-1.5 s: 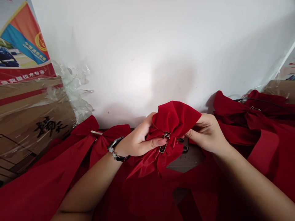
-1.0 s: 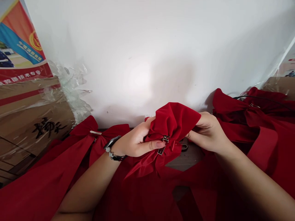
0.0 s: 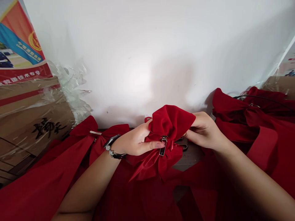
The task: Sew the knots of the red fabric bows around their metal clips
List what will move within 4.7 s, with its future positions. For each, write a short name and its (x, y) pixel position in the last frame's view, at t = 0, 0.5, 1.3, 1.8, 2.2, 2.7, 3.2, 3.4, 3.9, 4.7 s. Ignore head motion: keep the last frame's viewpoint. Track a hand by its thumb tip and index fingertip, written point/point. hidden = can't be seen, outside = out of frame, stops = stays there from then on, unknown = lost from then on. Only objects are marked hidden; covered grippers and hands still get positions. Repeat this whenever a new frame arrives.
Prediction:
red fabric bow with metal clip: (165, 139) (162, 143) (163, 144) (168, 132) (168, 133) (170, 134) (169, 133) (169, 133) (168, 134) (169, 137)
left hand: (166, 146)/(167, 138) (164, 151)/(159, 144) (162, 152)/(161, 140) (168, 127)/(171, 111) (168, 140)/(171, 119) (167, 143)/(171, 124) (167, 141)/(170, 120) (166, 142)/(168, 118) (167, 150)/(170, 127) (172, 153)/(165, 142)
right hand: (174, 133)/(178, 138) (172, 134)/(175, 140) (171, 135)/(176, 143) (174, 121)/(187, 129) (180, 127)/(186, 134) (181, 130)/(188, 136) (183, 128)/(191, 139) (183, 129)/(193, 141) (179, 132)/(181, 141) (183, 135)/(186, 144)

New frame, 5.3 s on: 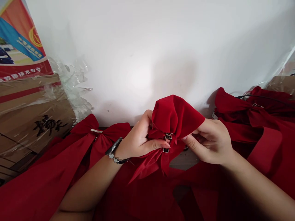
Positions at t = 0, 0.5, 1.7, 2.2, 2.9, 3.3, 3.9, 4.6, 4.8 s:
red fabric bow with metal clip: (170, 133) (167, 140) (166, 148) (165, 153) (163, 155) (163, 154) (166, 154) (157, 139) (161, 138)
left hand: (170, 149)/(162, 125) (164, 138)/(167, 133) (169, 134)/(162, 139) (171, 137)/(167, 140) (168, 141)/(161, 141) (166, 137)/(160, 138) (166, 140)/(162, 136) (164, 124)/(165, 120) (169, 132)/(167, 125)
right hand: (182, 134)/(189, 143) (182, 135)/(188, 148) (179, 138)/(181, 153) (178, 140)/(185, 154) (175, 144)/(179, 157) (175, 146)/(175, 158) (177, 146)/(179, 158) (170, 124)/(170, 127) (176, 124)/(175, 125)

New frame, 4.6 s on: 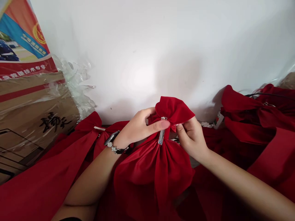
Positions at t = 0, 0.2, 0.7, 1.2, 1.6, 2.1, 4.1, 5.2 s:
red fabric bow with metal clip: (161, 138) (166, 137) (169, 130) (164, 124) (160, 124) (162, 125) (158, 131) (168, 133)
left hand: (168, 122)/(169, 119) (174, 131)/(172, 124) (177, 133)/(174, 127) (176, 128)/(171, 104) (173, 122)/(165, 106) (174, 125)/(170, 110) (165, 112)/(165, 111) (165, 117)/(164, 115)
right hand: (175, 123)/(175, 125) (181, 123)/(180, 123) (184, 123)/(185, 130) (175, 118)/(174, 114) (175, 124)/(170, 124) (175, 122)/(170, 120) (183, 115)/(184, 105) (173, 124)/(177, 126)

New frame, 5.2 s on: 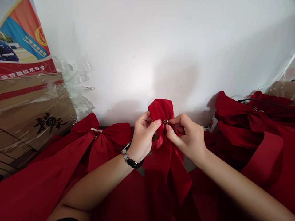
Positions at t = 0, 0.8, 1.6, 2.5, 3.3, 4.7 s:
red fabric bow with metal clip: (165, 135) (165, 132) (162, 127) (159, 126) (158, 126) (158, 129)
sewing needle with red thread: hidden hidden hidden (173, 122) (171, 126) (169, 129)
left hand: (162, 120)/(161, 118) (164, 120)/(163, 117) (170, 129)/(161, 114) (167, 130)/(160, 119) (168, 132)/(158, 120) (165, 131)/(158, 126)
right hand: (169, 127)/(173, 128) (170, 123)/(173, 125) (170, 122)/(170, 124) (181, 128)/(178, 125) (178, 132)/(174, 133) (174, 134)/(173, 136)

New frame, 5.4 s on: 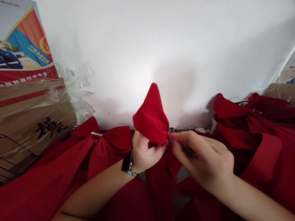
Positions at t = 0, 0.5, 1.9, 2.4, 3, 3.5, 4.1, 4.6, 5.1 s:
red fabric bow with metal clip: (158, 133) (162, 132) (168, 136) (168, 136) (170, 138) (172, 138) (174, 138) stops
sewing needle with red thread: (169, 135) (171, 133) hidden hidden (174, 154) (174, 160) (173, 156) (169, 156) (169, 157)
left hand: (163, 136)/(162, 137) (165, 138)/(162, 135) (176, 143)/(167, 131) (176, 148)/(167, 126) (173, 151)/(167, 131) (173, 150)/(170, 142) (173, 155)/(178, 132) (174, 189)/(175, 131) (173, 187)/(176, 135)

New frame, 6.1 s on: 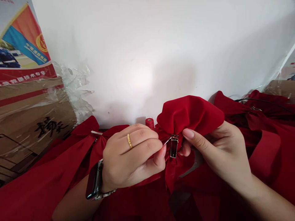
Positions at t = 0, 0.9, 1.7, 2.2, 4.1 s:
red fabric bow with metal clip: (181, 132) (180, 131) (165, 137) (164, 135) (167, 129)
left hand: (162, 142)/(164, 155) (165, 143)/(162, 154) (167, 127)/(171, 120) (171, 130)/(168, 115) (173, 142)/(172, 124)
right hand: (183, 131)/(189, 147) (185, 139)/(186, 147) (172, 125)/(177, 129) (168, 120)/(168, 122) unknown

